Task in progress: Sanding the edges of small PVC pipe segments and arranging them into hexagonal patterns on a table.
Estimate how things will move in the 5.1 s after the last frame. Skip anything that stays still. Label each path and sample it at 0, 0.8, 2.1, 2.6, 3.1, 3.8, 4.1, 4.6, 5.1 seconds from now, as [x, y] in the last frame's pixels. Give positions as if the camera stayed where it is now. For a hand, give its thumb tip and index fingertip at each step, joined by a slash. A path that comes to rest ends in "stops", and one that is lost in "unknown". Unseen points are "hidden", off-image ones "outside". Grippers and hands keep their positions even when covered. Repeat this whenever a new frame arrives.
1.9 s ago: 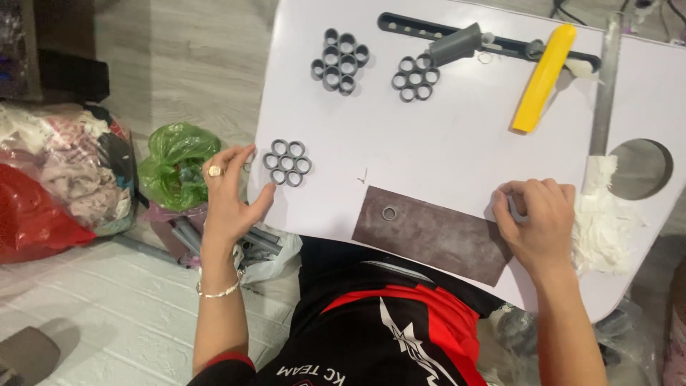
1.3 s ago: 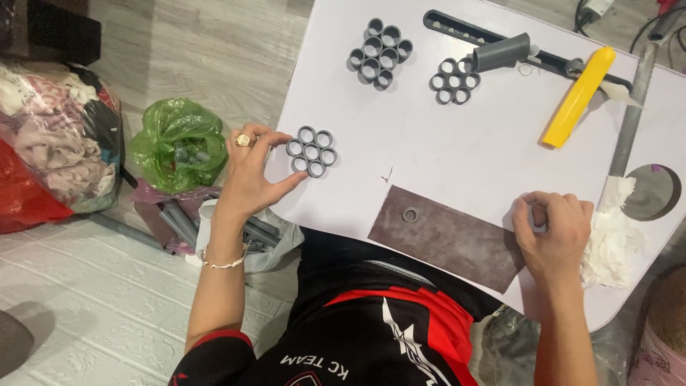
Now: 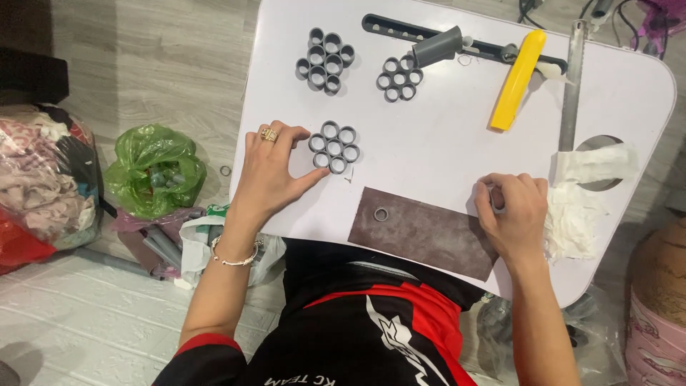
large seven-ring PVC flower cluster: [334, 147] [329, 143] [517, 133] [517, 133] [517, 149] [358, 185] [282, 185] [289, 171] [307, 149]
left hand: [325, 174]/[309, 136] [313, 169]/[313, 127] [301, 150]/[304, 150] [299, 148]/[304, 149] [314, 155]/[311, 148] [304, 142]/[307, 123] [268, 175]/[263, 141] [281, 196]/[273, 158] [298, 175]/[284, 140]
right hand: [480, 180]/[482, 180] [481, 181]/[482, 181] [489, 174]/[510, 148] [482, 173]/[525, 146] [479, 172]/[519, 149] [494, 185]/[495, 182] [498, 194]/[499, 191] [501, 188]/[502, 185] [498, 182]/[499, 181]

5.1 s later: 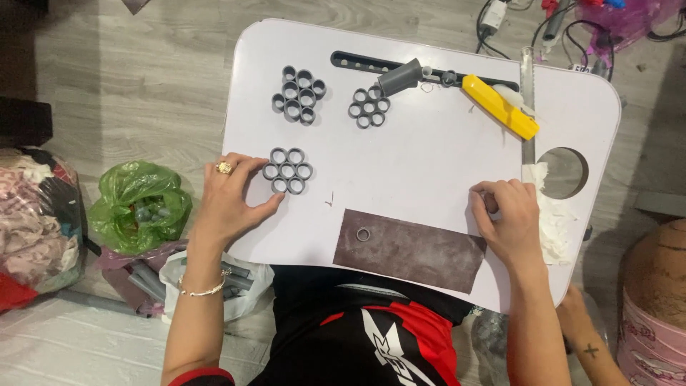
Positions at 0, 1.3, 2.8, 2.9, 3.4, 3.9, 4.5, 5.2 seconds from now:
large seven-ring PVC flower cluster: [287, 170] [473, 134] [286, 176] [287, 178] [325, 197] [324, 209] [321, 178] [323, 175]
left hand: [283, 197]/[268, 164] [279, 177]/[275, 178] [276, 199]/[267, 163] [275, 200]/[267, 168] [304, 219]/[302, 171] [319, 225]/[321, 190] [306, 187]/[300, 173] [313, 188]/[309, 152]
right hand: [473, 190]/[474, 189] [461, 157]/[498, 136] [486, 170]/[482, 165] [487, 171]/[481, 166] [476, 167]/[472, 160] [468, 172]/[468, 164] [482, 163]/[480, 156] [482, 161]/[481, 156]

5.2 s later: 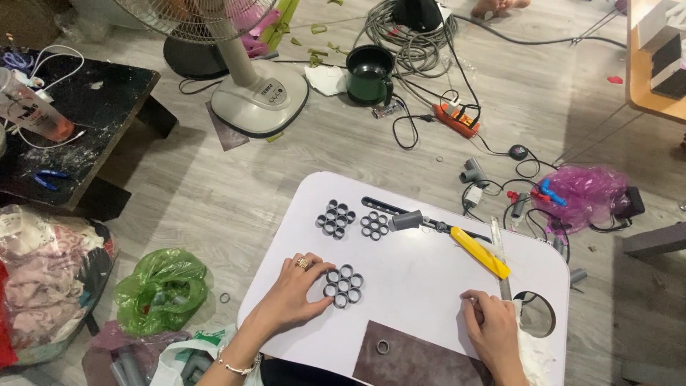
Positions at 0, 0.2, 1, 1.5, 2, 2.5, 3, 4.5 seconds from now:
large seven-ring PVC flower cluster: [343, 286] [344, 281] [363, 300] [377, 302] [386, 283] [414, 289] [421, 297] [407, 298]
left hand: [330, 299]/[333, 270] [331, 294]/[332, 263] [326, 276]/[332, 277] [349, 307]/[351, 267] [372, 288]/[376, 269] [389, 299]/[400, 272] [402, 291]/[411, 276] [374, 261]/[369, 221]
right hand: [465, 305]/[464, 301] [464, 302]/[463, 298] [466, 301]/[465, 297] [428, 324]/[437, 306] [401, 337]/[398, 317] [413, 313]/[429, 290] [432, 309]/[441, 282] [405, 318]/[411, 275]

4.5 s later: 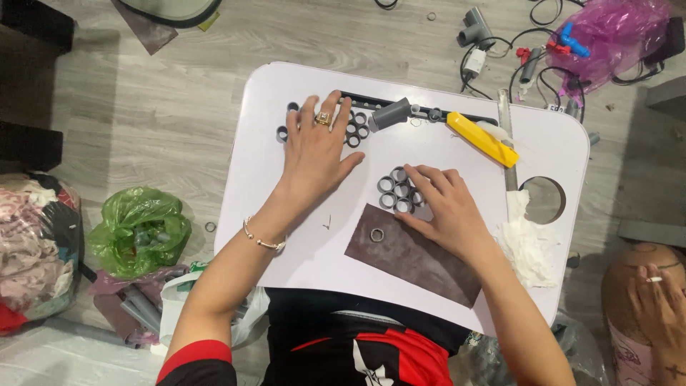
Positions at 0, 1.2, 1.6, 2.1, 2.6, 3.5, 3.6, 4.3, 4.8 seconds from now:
large seven-ring PVC flower cluster: [402, 191] [402, 186] [444, 162] [407, 178] [407, 182] [406, 184] [407, 183] [393, 174] [392, 168]
short gray PVC pipe: [390, 115] [391, 130] [400, 153] [414, 157] [410, 162] [406, 165] [407, 165] [422, 161] [428, 155]
small seven-ring PVC flower cluster: [353, 129] hidden [343, 104] stops
left hand: [359, 153]/[346, 102] [383, 155]/[386, 135] [393, 181]/[401, 157] [399, 193]/[392, 181] [396, 191]/[393, 174] [393, 189]/[387, 173] [395, 189]/[387, 169] [395, 193]/[388, 178] [394, 195]/[397, 176]
right hand: [400, 212]/[405, 164] [403, 211]/[414, 152] [435, 178]/[459, 141] [413, 195]/[429, 160] [412, 200]/[424, 164] [409, 203]/[449, 137] [409, 201]/[448, 137] [409, 198]/[431, 150] [415, 192]/[431, 161]

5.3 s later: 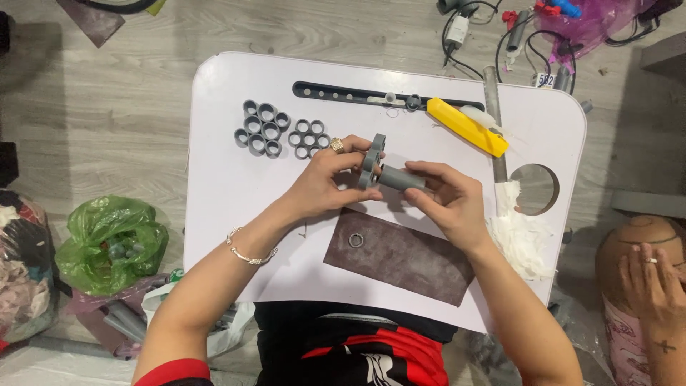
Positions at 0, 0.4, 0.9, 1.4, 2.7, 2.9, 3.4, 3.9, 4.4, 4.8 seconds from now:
large seven-ring PVC flower cluster: [372, 162] [371, 162] [357, 146] [357, 144] [382, 145] [380, 145] [383, 140] [386, 138] [378, 137] [366, 137]
short gray PVC pipe: [402, 179] [414, 170] [405, 186] [405, 184] [410, 151] [408, 153] [407, 154] [409, 152] [399, 155] [398, 157]
left hand: [382, 199]/[378, 178] [379, 205]/[377, 172] [369, 165]/[366, 158] [367, 159]/[362, 155] [384, 166]/[388, 139] [383, 167]/[385, 141] [377, 161]/[382, 140] [386, 163]/[384, 138] [379, 161]/[382, 137] [365, 161]/[372, 128]
right hand: [405, 190]/[407, 163] [429, 170]/[416, 151] [417, 184]/[410, 159] [417, 186]/[412, 157] [417, 170]/[417, 140] [413, 171]/[414, 142] [402, 163]/[402, 153] [408, 164]/[400, 148] [397, 169]/[391, 150] [397, 167]/[384, 156]

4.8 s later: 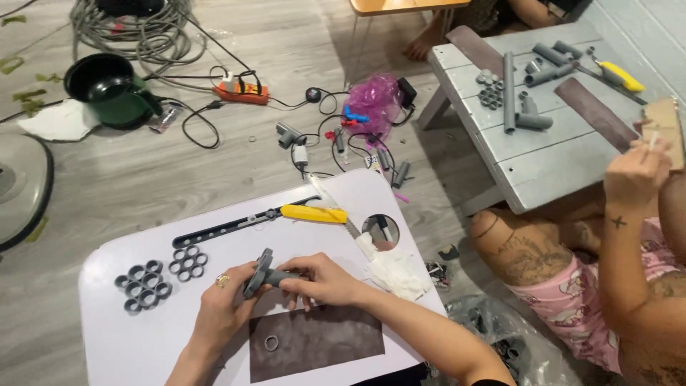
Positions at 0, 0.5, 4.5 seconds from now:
short gray PVC pipe: [283, 279] [299, 258] [269, 279]
left hand: [266, 294]/[260, 266] [261, 287]/[253, 266] [378, 368]/[352, 301]
right hand: [284, 286]/[273, 283] [301, 273]/[293, 253] unknown

